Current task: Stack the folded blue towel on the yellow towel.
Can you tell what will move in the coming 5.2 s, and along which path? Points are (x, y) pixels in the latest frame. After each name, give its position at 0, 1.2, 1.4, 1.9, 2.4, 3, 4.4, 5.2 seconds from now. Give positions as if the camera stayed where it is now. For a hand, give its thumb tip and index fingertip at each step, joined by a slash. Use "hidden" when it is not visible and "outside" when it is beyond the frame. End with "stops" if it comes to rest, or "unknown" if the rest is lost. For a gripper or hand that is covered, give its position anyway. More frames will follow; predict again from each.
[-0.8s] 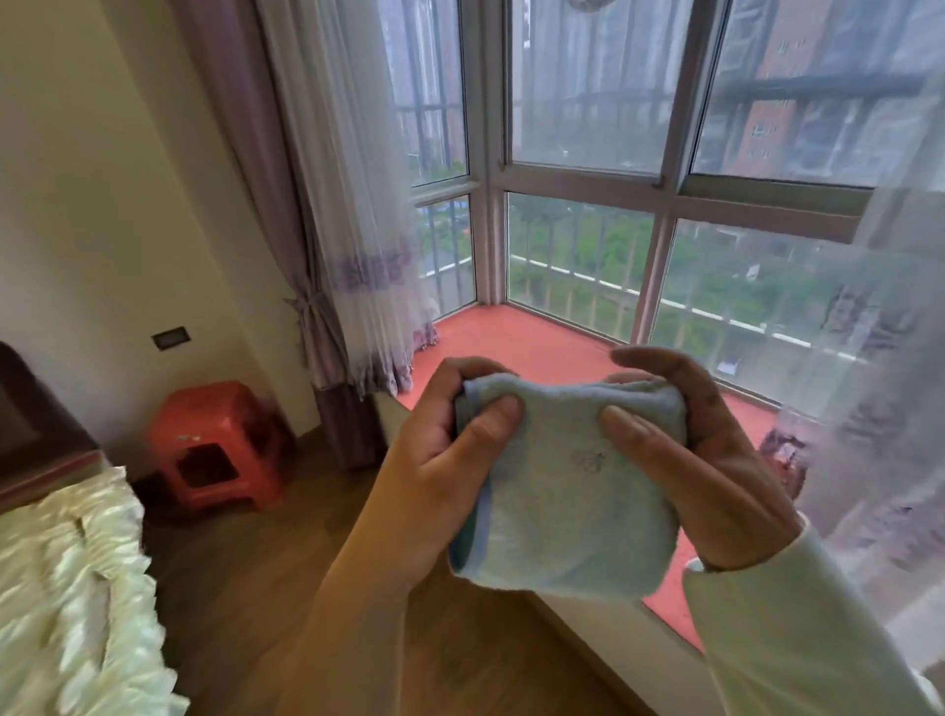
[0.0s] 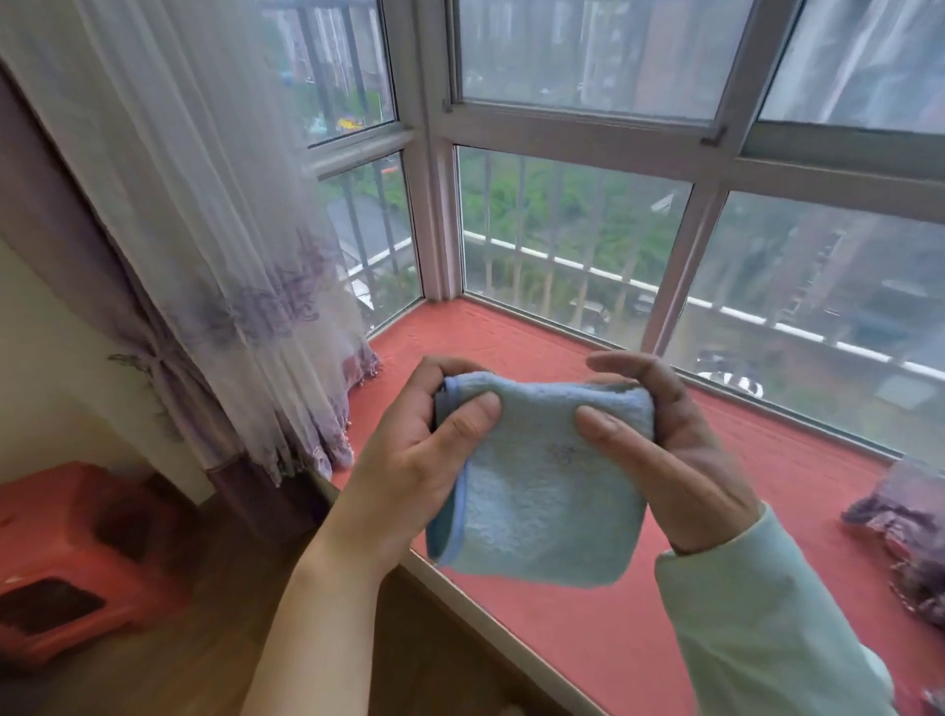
folded blue towel: (540, 478) (516, 457) (515, 472) (509, 477) (519, 465) (519, 465) (513, 462) (506, 483)
left hand: (496, 406)/(498, 389) (504, 434)/(505, 435) (504, 453)/(505, 450) (499, 455)/(501, 451) (493, 430)/(495, 419) (507, 353)/(510, 341) (503, 457)/(500, 439) (488, 480)/(489, 460)
right hand: (588, 425)/(586, 369) (532, 445)/(543, 439) (528, 456)/(539, 455) (520, 470)/(532, 461) (522, 436)/(542, 426) (547, 365)/(563, 348) (522, 475)/(542, 456) (514, 496)/(535, 475)

